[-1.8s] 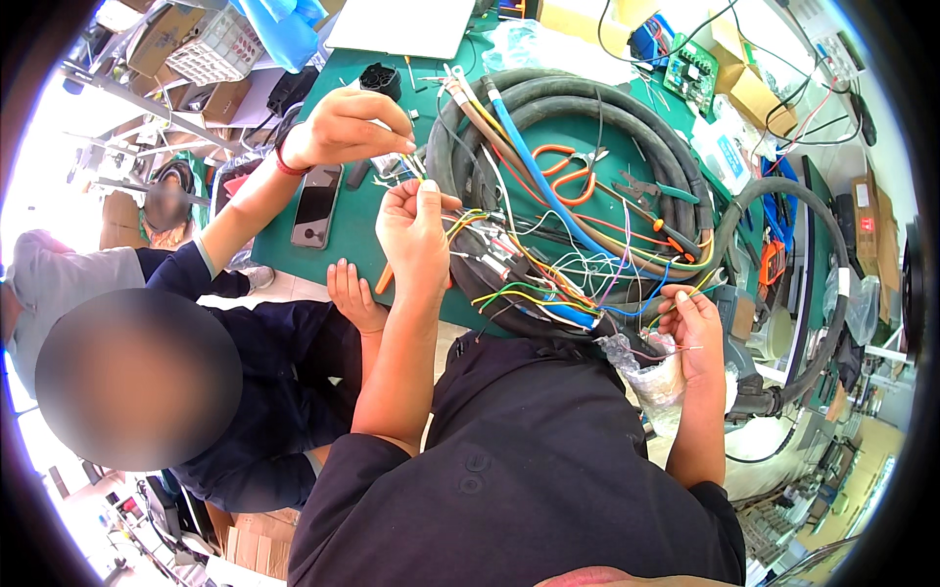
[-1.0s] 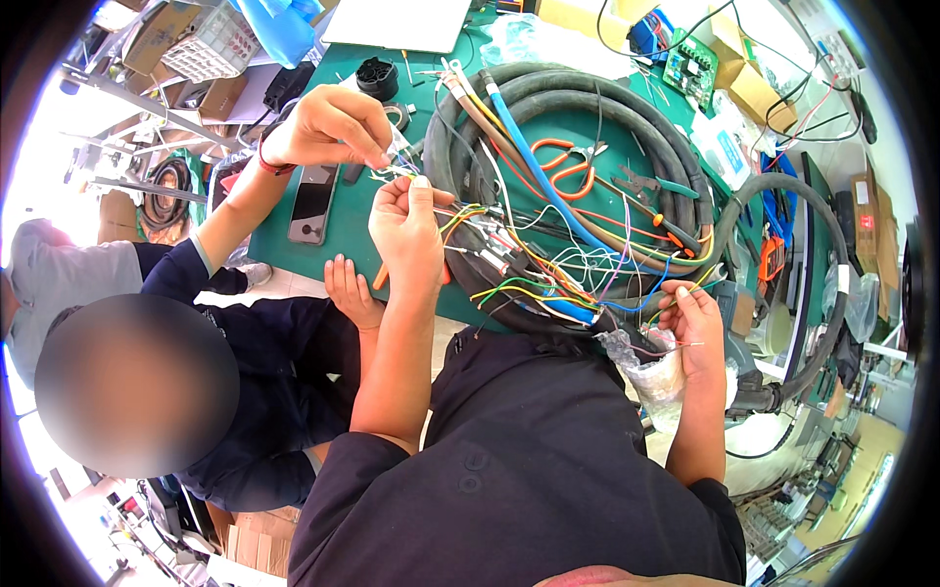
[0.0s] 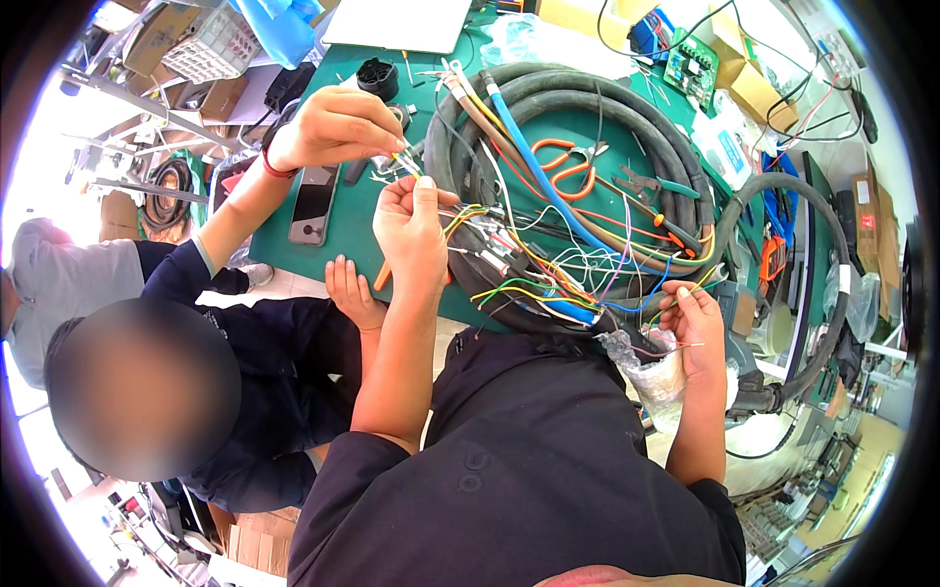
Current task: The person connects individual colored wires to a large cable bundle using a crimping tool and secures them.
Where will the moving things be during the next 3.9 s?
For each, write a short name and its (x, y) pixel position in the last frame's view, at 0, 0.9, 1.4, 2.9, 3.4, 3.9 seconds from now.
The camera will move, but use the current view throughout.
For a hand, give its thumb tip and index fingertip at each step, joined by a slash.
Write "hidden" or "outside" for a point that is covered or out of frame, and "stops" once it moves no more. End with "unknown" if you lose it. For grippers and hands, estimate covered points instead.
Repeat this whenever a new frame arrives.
green and yellow wire pair: (414, 172) (408, 175) (424, 193) (477, 290) (385, 260) (375, 241)
thin red wire: (661, 346) (665, 345) (657, 339) (640, 314) (635, 311) (642, 314)
short yellow wire: (705, 279) (704, 280) (694, 282) (670, 287) (670, 284) (676, 289)
left hand: (423, 179)/(421, 183) (418, 182)/(414, 184) (493, 334)/(557, 346) (560, 360)/(628, 376) (413, 266)/(428, 250) (390, 246)/(393, 240)
right hand: (682, 288)/(669, 287) (681, 289)/(667, 286) (675, 295)/(663, 286) (666, 304)/(650, 295) (665, 302)/(652, 293) (673, 304)/(658, 296)

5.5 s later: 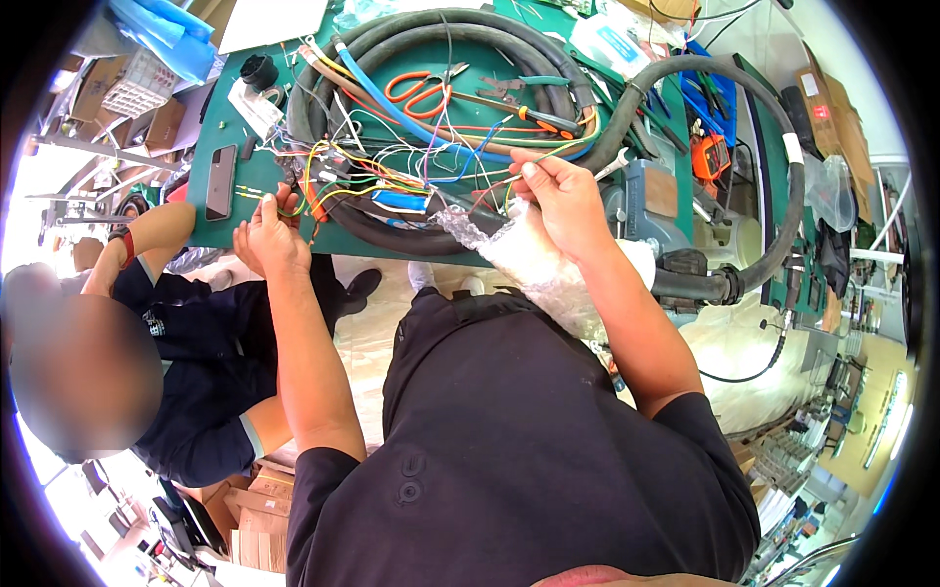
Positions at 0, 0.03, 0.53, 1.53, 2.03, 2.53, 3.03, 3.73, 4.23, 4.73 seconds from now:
green and yellow wire pair: (257, 195) (258, 195) (256, 196) (256, 195) (247, 191) (244, 188) (245, 180) (242, 179) (246, 175) (253, 169)
thin red wire: (491, 191) (491, 191) (499, 189) (504, 196) (518, 180) (518, 178) (520, 180) (508, 184) stops
short yellow wire: (540, 158) (541, 159) (524, 164) (495, 145) stops
left hand: (269, 196)/(273, 190) (269, 196)/(273, 190) (265, 196)/(272, 191) (266, 199)/(273, 190) (255, 193)/(261, 190) (253, 191)/(256, 190) (257, 184)/(260, 180) (253, 183)/(255, 182) (254, 181)/(258, 179) (265, 175)/(267, 171)
right hand: (525, 166)/(511, 157) (526, 165)/(512, 156) (530, 162)/(526, 173) (498, 177)/(503, 181) (543, 167)/(533, 172) (549, 150)/(531, 158) (552, 138)/(544, 175) (528, 144)/(525, 181) (536, 155)/(524, 169) (528, 153)/(511, 154)

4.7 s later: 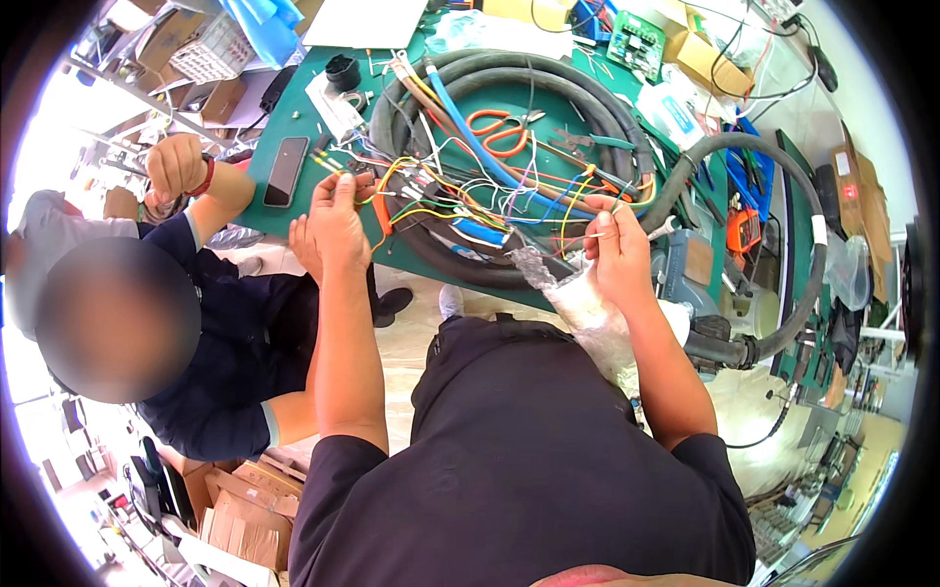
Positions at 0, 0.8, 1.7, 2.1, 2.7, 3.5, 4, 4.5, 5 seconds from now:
green and yellow wire pair: (336, 167) (466, 204) (477, 210) (479, 208) (490, 205) (479, 212) (482, 212) (485, 208) (491, 210)
thin red wire: (583, 238) (547, 251) (535, 247) (537, 246) (552, 244) (540, 247) (517, 242) (516, 243) (524, 263)
left hand: (348, 176)/(349, 173) (462, 190)/(462, 192) (471, 204)/(469, 202) (472, 203)/(470, 202) (479, 205)/(476, 198) (472, 200)/(471, 201) (475, 200)/(469, 200) (477, 199)/(474, 196) (486, 202)/(486, 195)
right hand: (601, 211)/(585, 209) (530, 215)/(535, 220) (526, 214)/(534, 219) (528, 213)/(535, 218) (535, 206)/(533, 206) (529, 211)/(533, 214) (516, 206)/(521, 212) (511, 203)/(516, 205) (507, 204)/(511, 207)

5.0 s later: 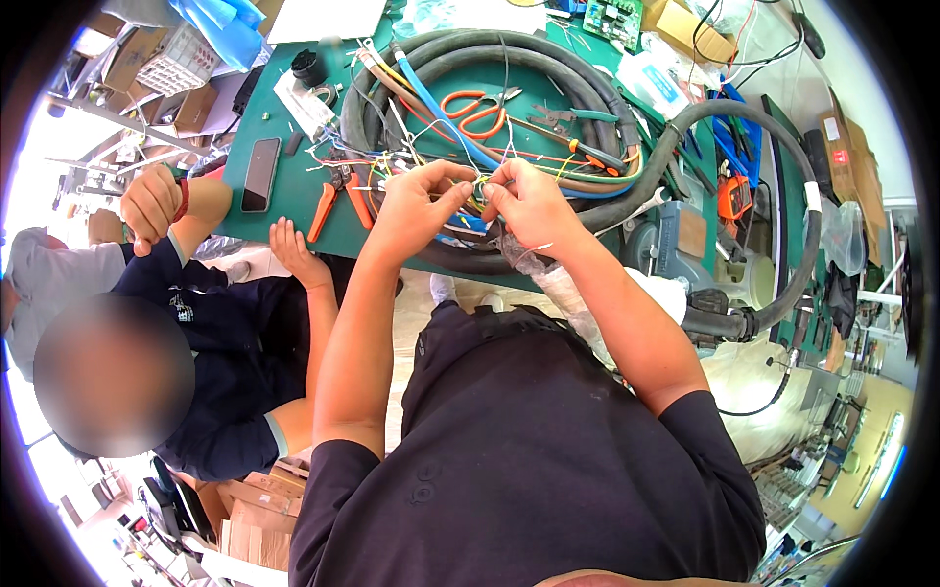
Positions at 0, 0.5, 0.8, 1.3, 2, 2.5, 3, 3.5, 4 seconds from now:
thin red wire: (511, 249) (515, 263) (515, 265) (512, 270) (519, 274) (507, 275) (509, 279) hidden hidden
left hand: (467, 189)/(466, 182) (471, 190)/(474, 174) (468, 188)/(469, 180) (470, 186)/(467, 186) (470, 174)/(466, 179) (472, 166)/(467, 170) (472, 168)/(464, 170) (481, 166)/(473, 167) (484, 170)/(480, 167)
right hand: (489, 189)/(494, 192) (483, 195)/(488, 192) (484, 198)/(489, 191) (485, 200)/(499, 191) (497, 216)/(506, 208) (474, 222)/(484, 211) (474, 213)/(485, 207) (486, 204)/(492, 202) (488, 202)/(491, 198)

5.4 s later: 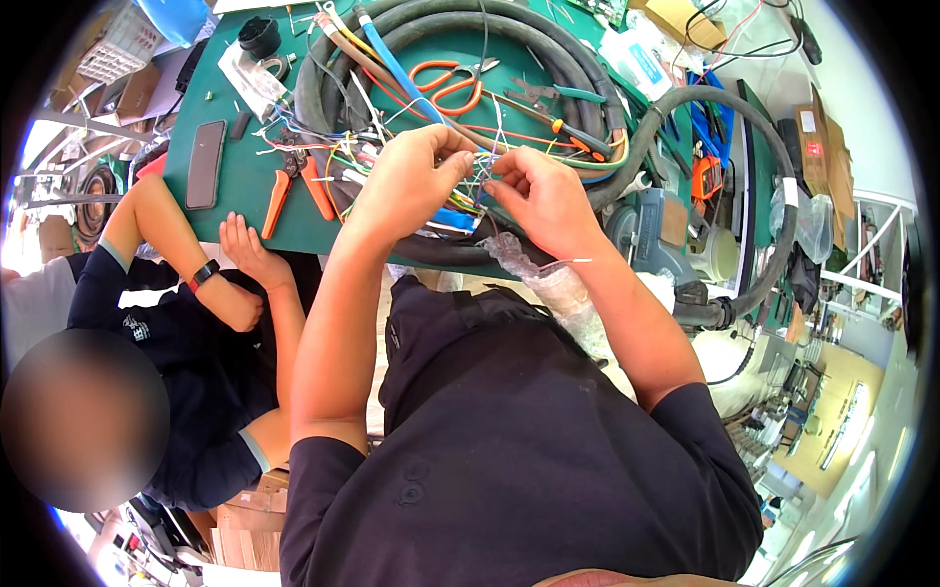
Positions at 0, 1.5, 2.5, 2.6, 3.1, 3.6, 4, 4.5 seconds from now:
thin red wire: (521, 269) (536, 244) (538, 234) (537, 234) (542, 232) (548, 227) (541, 232) (545, 258)
short yellow wire: (578, 200) (578, 200) (540, 187) (538, 187) stops
long yellow wire: hidden (430, 147) (414, 140) (410, 138) (321, 144) (275, 160) (260, 147) (284, 183)
left hand: (468, 159)/(466, 155) (443, 150)/(442, 150) (422, 150)/(424, 147) (415, 147)/(417, 146) (293, 122)/(305, 121) (213, 119)/(233, 116) (201, 94)/(213, 94) outside
right hand: (493, 187)/(499, 171) (529, 189)/(532, 169) (541, 181)/(544, 180) (541, 181)/(545, 181) (548, 178)/(544, 181) (552, 181)/(547, 184) (560, 189)/(557, 187) (575, 204)/(572, 208)

